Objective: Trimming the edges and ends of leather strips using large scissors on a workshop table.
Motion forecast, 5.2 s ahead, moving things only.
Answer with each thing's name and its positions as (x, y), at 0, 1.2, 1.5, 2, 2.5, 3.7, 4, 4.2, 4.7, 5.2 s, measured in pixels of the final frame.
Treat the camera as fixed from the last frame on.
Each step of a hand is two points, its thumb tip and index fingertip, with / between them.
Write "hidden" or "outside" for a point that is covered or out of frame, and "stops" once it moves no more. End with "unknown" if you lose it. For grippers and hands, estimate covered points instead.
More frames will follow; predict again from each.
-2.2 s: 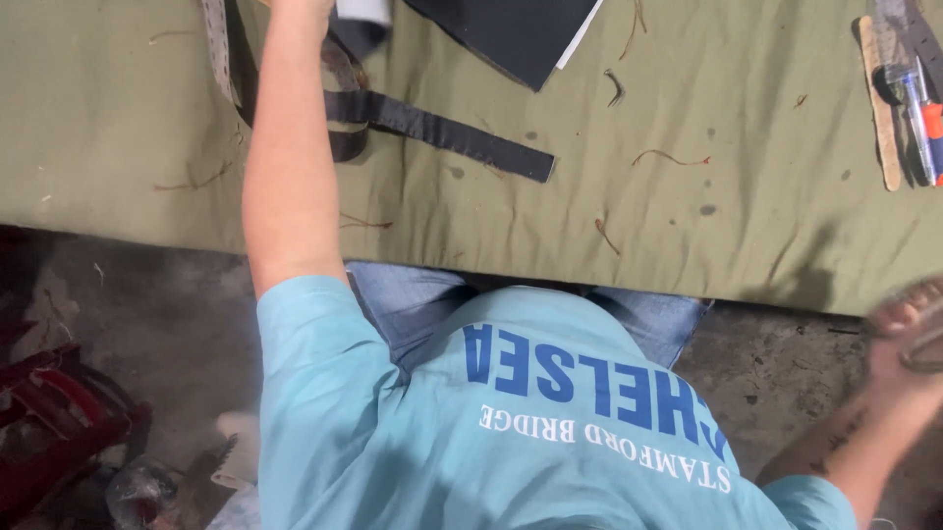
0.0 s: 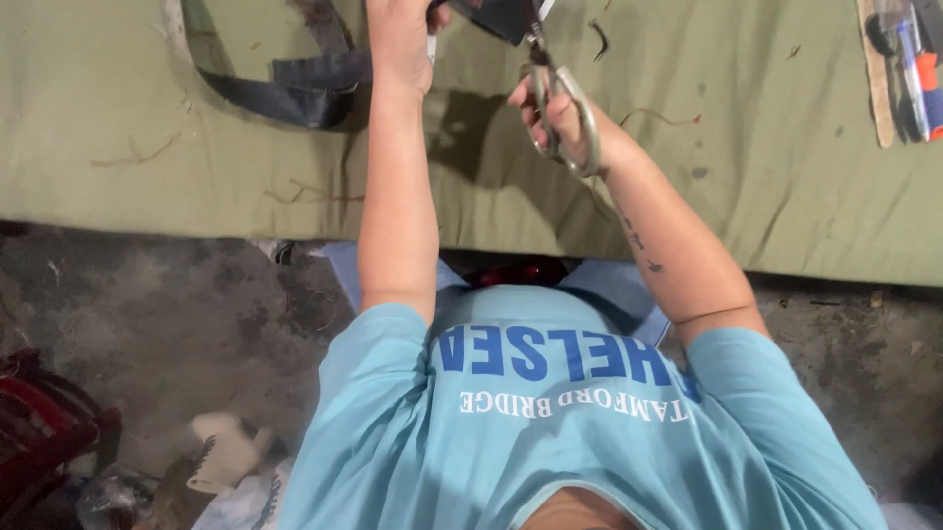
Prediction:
large metal scissors: (551, 85) (550, 74) (552, 70) (550, 80) (550, 75) (557, 77) (562, 79) (568, 75) (542, 84) (548, 72)
short black stitched leather strip: (479, 15) outside outside outside outside outside outside outside outside outside
right hand: (565, 99)/(517, 107) (578, 98)/(523, 122) (590, 103)/(523, 116) (594, 112)/(523, 126) (600, 113)/(522, 130) (592, 126)/(535, 122) (593, 129)/(537, 115) (605, 138)/(550, 119) (573, 141)/(517, 119) (587, 123)/(522, 121)

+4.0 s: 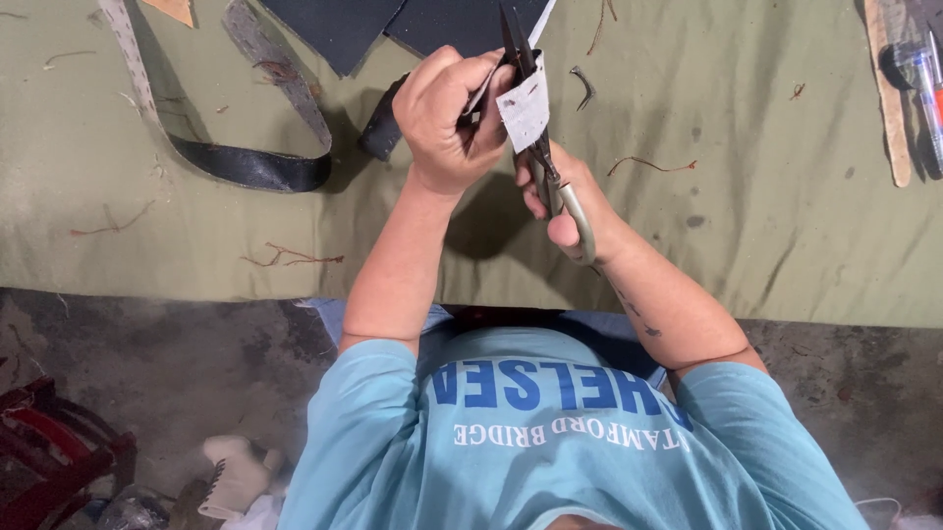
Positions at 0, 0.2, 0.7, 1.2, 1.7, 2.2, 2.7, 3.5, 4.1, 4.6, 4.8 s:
large metal scissors: (544, 159) (551, 152) (524, 159) (529, 149) (528, 150) (540, 143) (674, 98) (654, 102) (674, 97) (706, 105) (688, 98)
short black stitched leather strip: (474, 100) (506, 82) (432, 34) (424, 49) (443, 49) (455, 48) (521, 71) (547, 73) (545, 75) (559, 103) (491, 61)
left hand: (503, 68)/(501, 71) (482, 60)/(487, 74) (401, 10)/(404, 29) (378, 31)/(382, 53) (470, 70)/outside (479, 43)/(479, 11) (532, 69)/(548, 57) (549, 76)/(564, 62) (549, 77)/(554, 76) (535, 121)/(532, 127) (482, 53)/(493, 52)
right hand: (575, 226)/(521, 185) (591, 229)/(536, 188) (556, 230)/(501, 185) (570, 216)/(506, 188) (566, 213)/(506, 188) (584, 213)/(512, 179) (617, 105)/(623, 88) (608, 83)/(634, 73) (621, 75)/(653, 74) (667, 61)/(690, 94) (647, 68)/(666, 72)

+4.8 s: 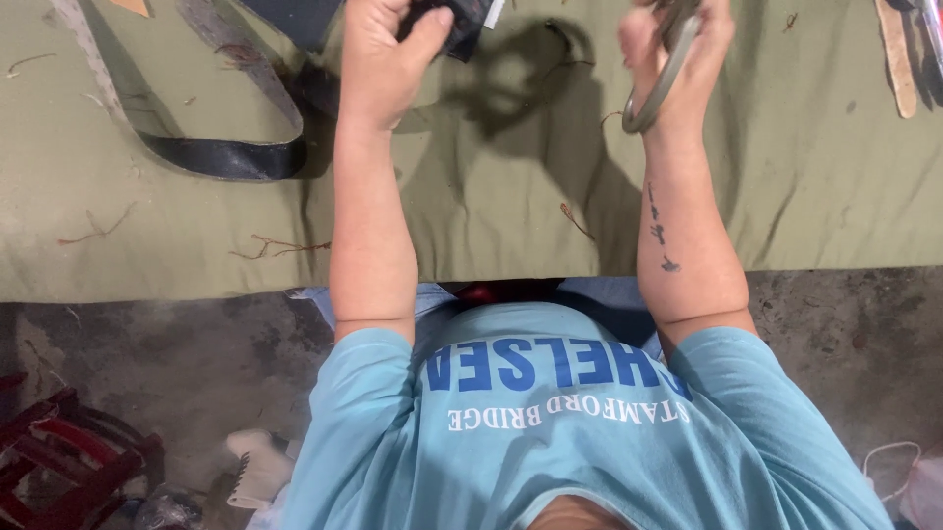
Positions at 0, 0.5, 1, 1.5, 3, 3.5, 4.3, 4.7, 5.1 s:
large metal scissors: (670, 41) (508, 119) (504, 115) (505, 117) (508, 114) (500, 118) (504, 120) (505, 115) (633, 41)
short black stitched leather strip: (457, 21) outside outside outside outside (398, 10) outside outside (488, 7)
left hand: (447, 13)/(458, 9) outside/(334, 13) outside outside/(390, 14) outside outside outside (412, 3)/outside (474, 23)/outside
right hand: (623, 12)/(646, 15) (539, 188)/(485, 151) (541, 169)/(495, 162) (540, 163)/(502, 165) (524, 172)/(500, 155) (547, 180)/(486, 166) (548, 176)/(491, 163) (550, 170)/(492, 161) (577, 79)/(569, 77)

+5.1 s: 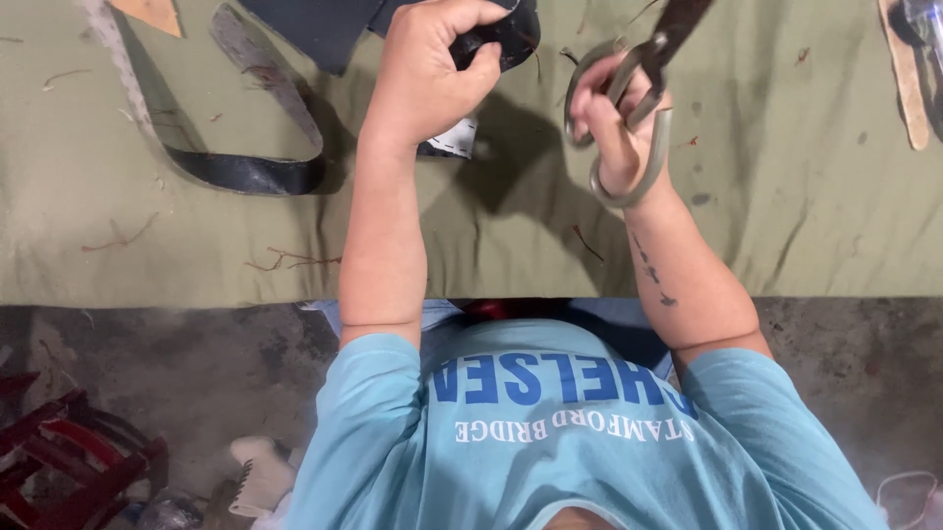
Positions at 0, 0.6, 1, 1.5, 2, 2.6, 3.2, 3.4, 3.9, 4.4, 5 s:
large metal scissors: (645, 66) (660, 78) (711, 74) (698, 66) (593, 95) (507, 147) (511, 144) (509, 144) (506, 148) (508, 154) (509, 156)
short black stitched leather strip: (504, 32) (566, 67) (545, 57) (556, 78) (405, 17) (405, 39) (427, 38) (425, 53) (425, 50) (434, 52) (452, 52)
left hand: (491, 47)/(513, 21) (577, 67)/(568, 81) (561, 56)/(560, 62) (556, 107)/(564, 87) (413, 8)/(422, 24) outside/(355, 36) outside/(378, 44) outside/(444, 9) outside outside/(462, 24) outside/(437, 44)
right hand: (590, 101)/(581, 99) (598, 71)/(623, 59) (646, 51)/(663, 39) (646, 45)/(666, 38) (572, 155)/(563, 95) (536, 198)/(501, 183) (540, 192)/(502, 183) (537, 200)/(510, 190) (537, 209)/(505, 189) (538, 215)/(508, 193) (538, 225)/(503, 193)

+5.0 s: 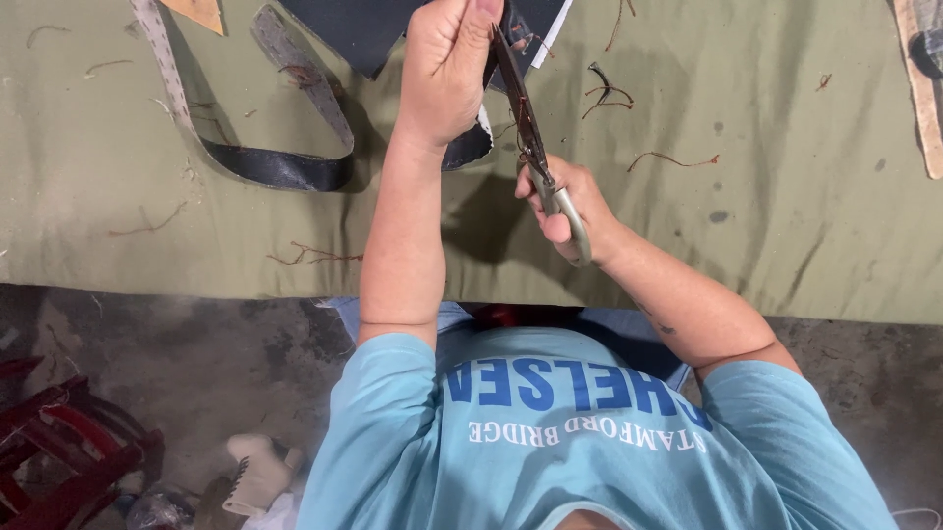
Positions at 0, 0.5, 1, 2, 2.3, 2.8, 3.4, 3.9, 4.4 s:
large metal scissors: (536, 162) (543, 155) (553, 140) (539, 145) (542, 144) (561, 150) (675, 92) (686, 80) (676, 101)
short black stitched leather strip: (492, 59) (505, 64) (445, 25) (453, 31) (466, 38) (484, 35) (580, 51) (609, 61) (597, 64)
left hand: outside/(478, 51) (500, 3)/(489, 50) (459, 5)/(465, 4) outside/(407, 49) outside/(416, 50) outside/(421, 45) (573, 34)/(550, 63) (604, 70)/(606, 74) (608, 52)/(559, 81)
right hand: (564, 229)/(526, 198) (569, 229)/(530, 191) (599, 205)/(531, 183) (580, 205)/(527, 188) (590, 209)/(527, 187) (583, 182)/(547, 173) (605, 104)/(604, 100) (622, 89)/(619, 95) (610, 107)/(615, 113)

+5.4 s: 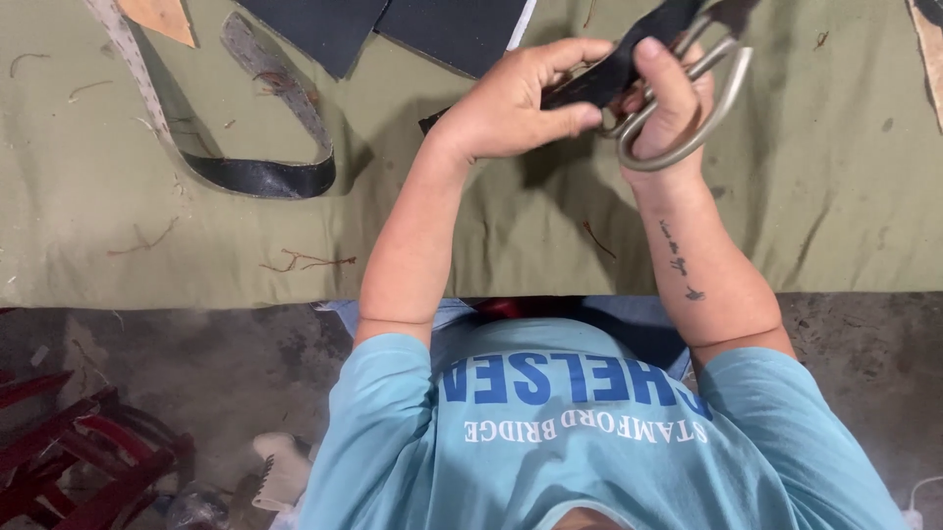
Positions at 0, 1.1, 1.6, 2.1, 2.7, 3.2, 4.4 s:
large metal scissors: (704, 44) (531, 121) (515, 129) (528, 123) (539, 122) (561, 95) (501, 135)
short black stitched leather strip: (607, 74) hidden hidden (450, 8) (480, 17) (420, 2) (409, 26)
right hand: (649, 45)/(650, 58) (536, 201)/(499, 144) (527, 156)/(499, 185) (550, 148)/(503, 170) (547, 166)/(533, 168) (587, 185)/(522, 149) (542, 191)/(497, 190)

